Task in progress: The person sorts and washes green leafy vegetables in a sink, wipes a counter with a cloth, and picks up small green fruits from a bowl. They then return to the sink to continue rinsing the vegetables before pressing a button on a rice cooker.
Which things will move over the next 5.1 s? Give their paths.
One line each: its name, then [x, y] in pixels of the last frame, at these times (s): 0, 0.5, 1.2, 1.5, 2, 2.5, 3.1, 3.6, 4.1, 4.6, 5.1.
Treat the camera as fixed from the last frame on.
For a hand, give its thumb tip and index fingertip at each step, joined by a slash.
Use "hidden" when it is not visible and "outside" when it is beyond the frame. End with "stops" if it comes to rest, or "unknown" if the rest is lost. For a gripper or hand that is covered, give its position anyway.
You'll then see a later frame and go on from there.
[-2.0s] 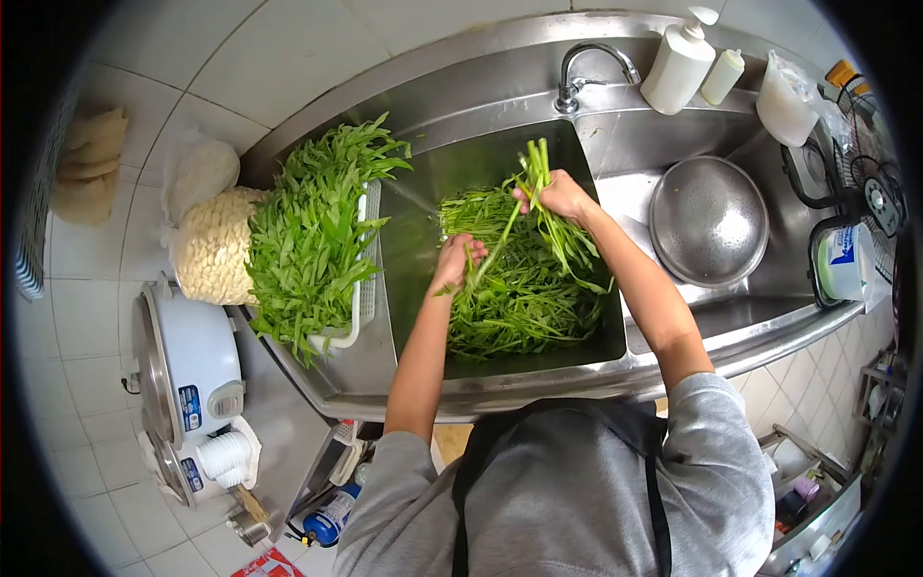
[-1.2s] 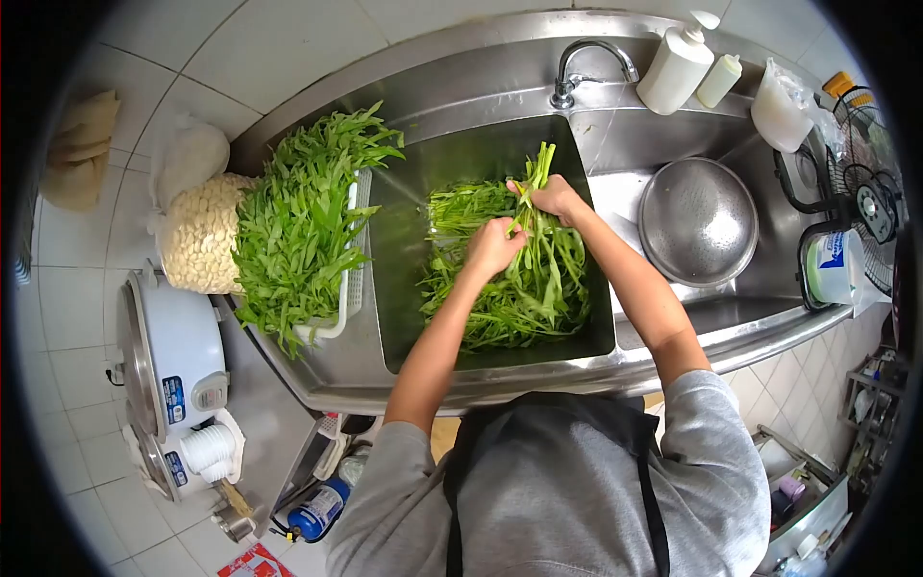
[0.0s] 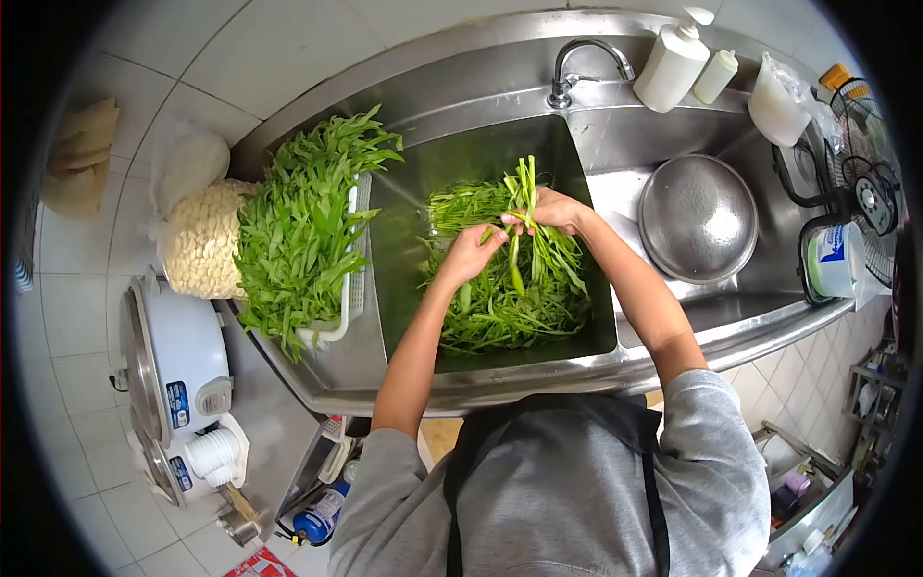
bunch of water spinach stems: [531, 219] [525, 223] [530, 207] [531, 209] [525, 206] [524, 207] [526, 208] [528, 200] [527, 203] [521, 222] [494, 251]
left hand: [501, 232]/[497, 238] [519, 243]/[508, 236] [499, 245]/[499, 246] [494, 229]/[488, 231] [503, 221]/[500, 223] [498, 235]/[497, 228] [503, 225]/[498, 221] [501, 229]/[493, 231] [469, 217]/[477, 228] [432, 222]/[441, 229] [428, 214]/[439, 219]
right hand: [503, 215]/[514, 216] [501, 196]/[499, 208] [508, 204]/[524, 209] [508, 200]/[530, 205] [501, 196]/[528, 208] [498, 198]/[529, 211] [500, 194]/[527, 211] [506, 186]/[532, 202] [500, 181]/[513, 200] [506, 218]/[509, 213] [482, 260]/[488, 256]

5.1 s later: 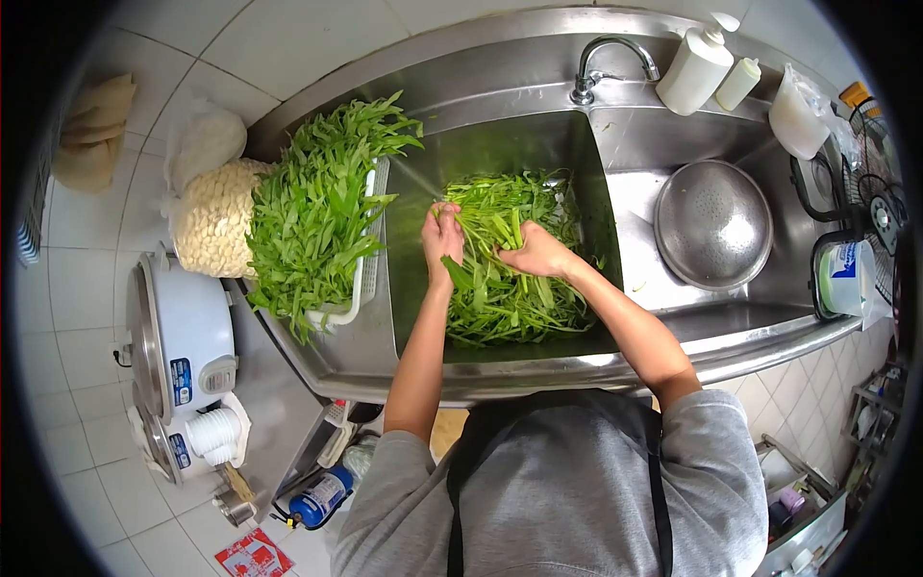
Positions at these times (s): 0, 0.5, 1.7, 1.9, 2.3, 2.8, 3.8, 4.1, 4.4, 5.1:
bunch of water spinach stems: [511, 242] [516, 244] [545, 255] [544, 250] [539, 249] [549, 240] [528, 230] [526, 231] [527, 228] [530, 242]
left hand: [447, 202]/[458, 207] [447, 205]/[458, 211] [418, 222]/[423, 221] [489, 244]/[482, 244] [523, 258]/[512, 251] [477, 261]/[464, 263] [503, 267]/[507, 283] [507, 260]/[511, 276] [499, 245]/[508, 256] [509, 251]/[497, 244]
right hand: [499, 251]/[504, 248] [504, 246]/[504, 249] [519, 225]/[526, 240] [519, 218]/[526, 238] [514, 227]/[520, 241] [532, 238]/[535, 242] [512, 214]/[520, 223] [516, 215]/[516, 222] [515, 216]/[513, 220] [502, 236]/[516, 245]

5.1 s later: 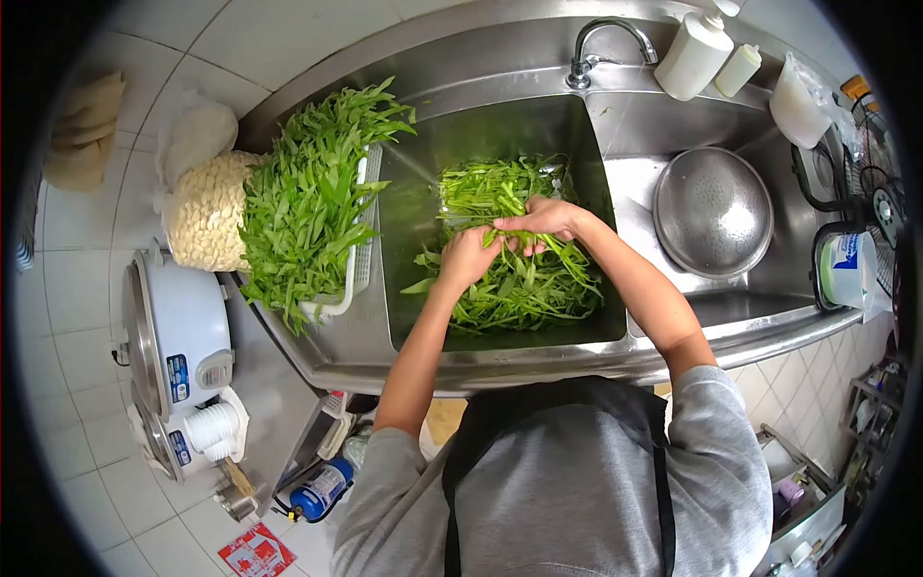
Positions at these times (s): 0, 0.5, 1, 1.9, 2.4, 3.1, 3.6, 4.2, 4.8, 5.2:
bunch of water spinach stems: [526, 228] [565, 224] [543, 218] [532, 219] [566, 194] [548, 190] [538, 182] hidden hidden hidden
handful of water spinach leaves: [444, 271] [423, 302] [472, 281] [471, 273] [423, 261] [476, 257] [470, 251] [422, 244] [568, 124] [569, 118]
chrome gooseneck faucet: [601, 25] [601, 25] [601, 25] [601, 25] [601, 25] [601, 25] [601, 25] [601, 25] [574, 42] [577, 49]
left hand: [505, 237]/[493, 230] [462, 278]/[447, 272] [514, 251]/[506, 250] [506, 240]/[504, 250] [406, 216]/[416, 231] [508, 236]/[506, 236] [485, 215]/[491, 230] [424, 213]/[426, 222] [585, 115]/[587, 113] [585, 89]/[588, 90]
right hand: [497, 222]/[512, 231] [537, 198]/[536, 215] [525, 177]/[527, 198] [510, 194]/[523, 207] [558, 166]/[554, 176] [539, 152]/[548, 172] [526, 163]/[538, 182] [536, 276]/[547, 244] [600, 51]/[582, 47] [599, 76]/[601, 65]

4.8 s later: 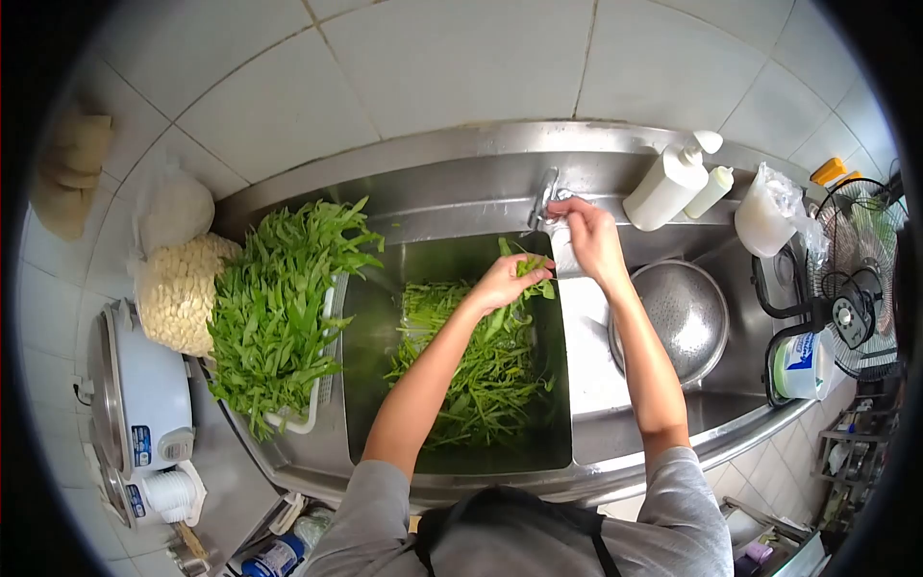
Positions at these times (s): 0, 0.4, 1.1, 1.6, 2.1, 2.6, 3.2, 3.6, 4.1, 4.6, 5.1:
handful of water spinach leaves: [531, 277] [532, 275] [484, 289] [500, 306] [521, 293] [535, 280] [509, 272] [394, 327] [298, 351] [288, 380] hidden
left hand: [548, 270]/[551, 264] [552, 246]/[554, 244] [447, 265]/[453, 263] [480, 289]/[496, 284] [540, 273]/[536, 253] [551, 276]/[548, 270] [508, 258]/[501, 260] [348, 377]/[342, 362] [257, 381]/[267, 387] [261, 390]/[270, 382] [325, 448]/[313, 434]
right hand: [573, 212]/[555, 205] [568, 224]/[572, 207] [506, 285]/[520, 274] [504, 276]/[525, 259] [522, 281]/[513, 273] [579, 204]/[582, 201] [505, 305]/[516, 261] [411, 340]/[387, 314] [292, 401]/[296, 376] [298, 411]/[311, 396] [426, 330]/[427, 327]

